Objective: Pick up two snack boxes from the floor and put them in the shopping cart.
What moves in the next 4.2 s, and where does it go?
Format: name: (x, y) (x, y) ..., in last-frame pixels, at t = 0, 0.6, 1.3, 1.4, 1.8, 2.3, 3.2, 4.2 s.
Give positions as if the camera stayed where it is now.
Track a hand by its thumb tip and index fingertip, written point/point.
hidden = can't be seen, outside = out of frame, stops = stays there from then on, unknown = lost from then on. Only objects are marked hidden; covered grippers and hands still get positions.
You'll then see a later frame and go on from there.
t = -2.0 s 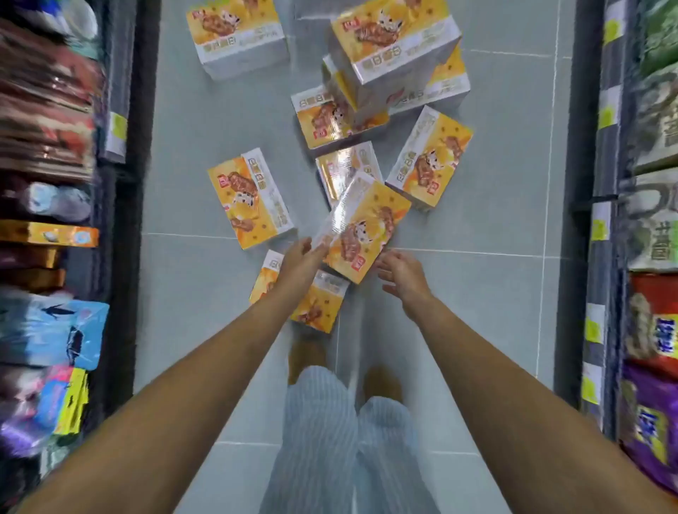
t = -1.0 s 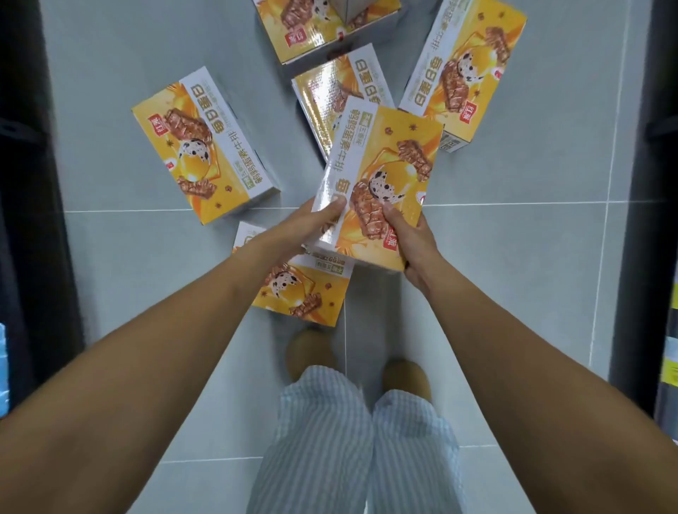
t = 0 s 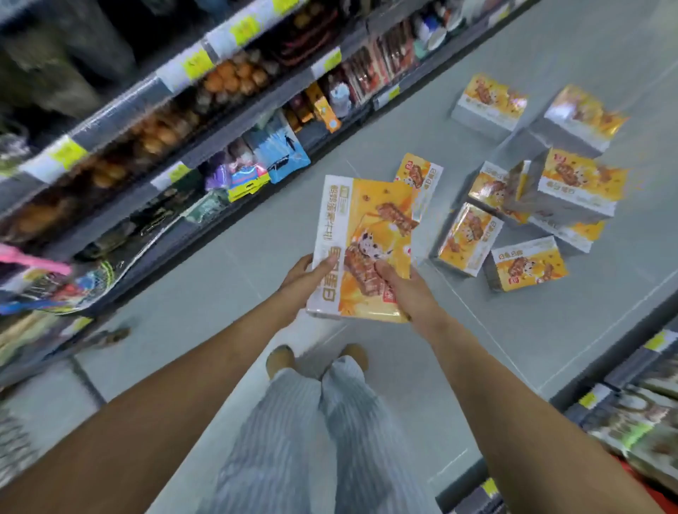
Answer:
yellow and white snack box: (363, 249) (21, 357) outside outside outside outside outside outside
left hand: (335, 254)/(329, 259) outside/(14, 382) outside outside outside outside outside outside
right hand: (380, 260)/(393, 256) (0, 382)/(53, 354) outside outside outside outside outside outside

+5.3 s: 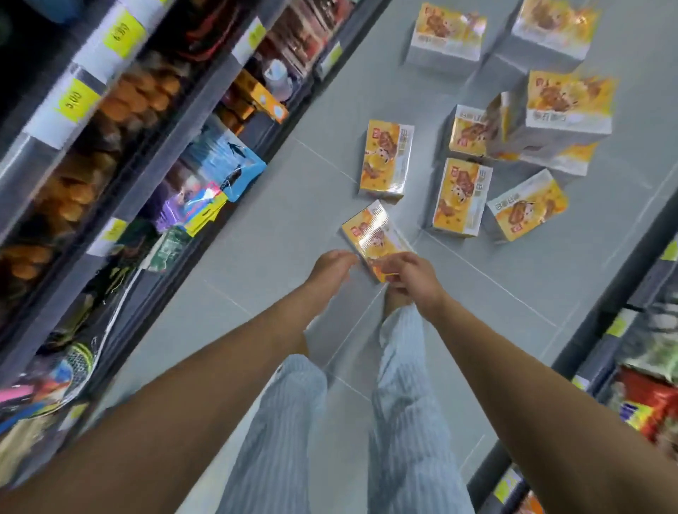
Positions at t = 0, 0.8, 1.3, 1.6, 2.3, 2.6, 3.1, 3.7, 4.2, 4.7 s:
yellow and white snack box: (378, 240) (376, 240) (377, 243) (371, 250) (336, 239) (336, 265) (237, 447) outside outside outside
left hand: (356, 256)/(357, 259) (374, 237)/(363, 240) (373, 242)/(366, 253) (357, 248)/(351, 253) (321, 265)/(298, 258) (315, 300)/(307, 287) (207, 504)/(201, 474) outside outside outside
right hand: (388, 264)/(382, 262) (390, 230)/(397, 223) (388, 240)/(392, 236) (381, 243)/(387, 243) (362, 248)/(367, 235) (357, 281)/(352, 257) (262, 463)/(277, 419) outside outside outside

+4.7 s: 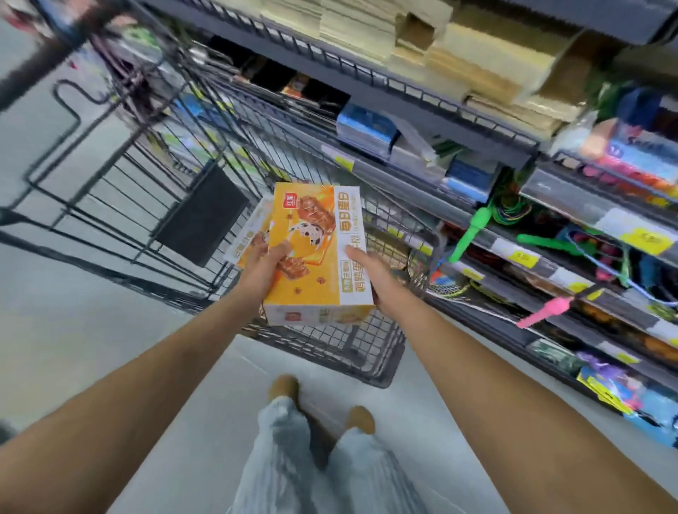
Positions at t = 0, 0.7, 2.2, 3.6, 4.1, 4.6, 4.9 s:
yellow and white snack box: (318, 252) (264, 217) (253, 224) stops
left hand: (291, 240)/(281, 246) (249, 207)/(244, 212) (479, 322)/(479, 307) outside outside outside outside
right hand: (340, 249)/(336, 257) (274, 225)/(281, 235) (499, 356)/(495, 353) outside outside outside outside

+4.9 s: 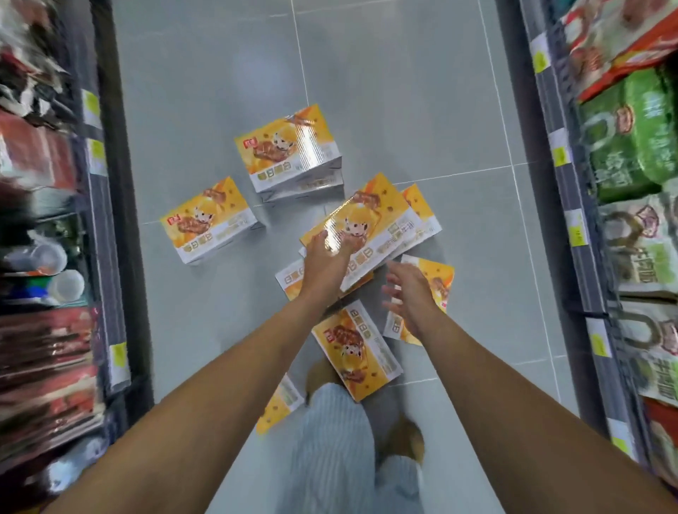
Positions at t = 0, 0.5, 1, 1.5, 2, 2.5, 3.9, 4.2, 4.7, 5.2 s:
yellow and white snack box: (362, 230) (370, 233) (367, 250) (394, 279) (381, 402) outside hidden hidden hidden outside
left hand: (354, 231)/(331, 228) (333, 221)/(313, 217) (336, 250)/(321, 256) (378, 312)/(369, 302) outside/(332, 488) unknown
right hand: (386, 263)/(388, 266) (349, 248)/(359, 254) (365, 268)/(374, 260) (424, 312)/(429, 289) outside/(453, 477) outside unknown

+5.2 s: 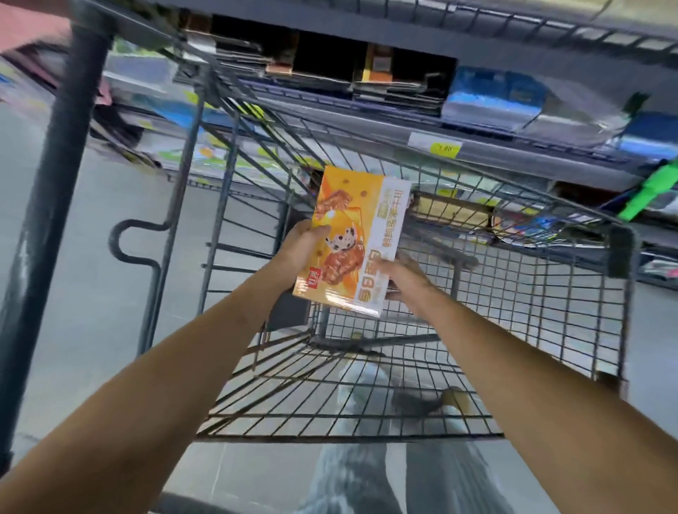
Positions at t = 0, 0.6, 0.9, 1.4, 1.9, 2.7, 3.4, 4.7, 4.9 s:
yellow and white snack box: (353, 241) (340, 235) stops
left hand: (327, 227)/(328, 231) (370, 229)/(365, 219) (551, 255)/(548, 249) outside outside outside outside outside outside
right hand: (370, 260)/(375, 255) (417, 241)/(411, 238) (593, 272)/(573, 265) outside outside outside outside outside outside

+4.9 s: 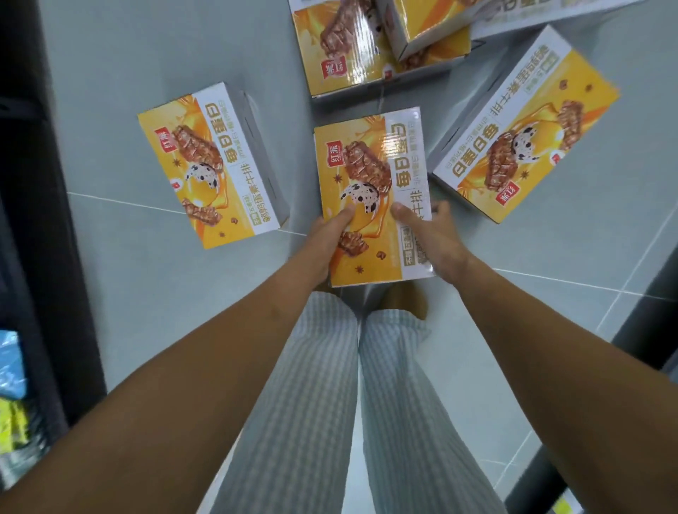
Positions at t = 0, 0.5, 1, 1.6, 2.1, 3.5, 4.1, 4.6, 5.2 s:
yellow and white snack box: (374, 197) (310, 162) hidden hidden hidden outside outside outside outside
left hand: (358, 204)/(358, 212) (210, 187)/(204, 172) unknown
right hand: (394, 209)/(416, 209) (385, 195)/(415, 185) unknown

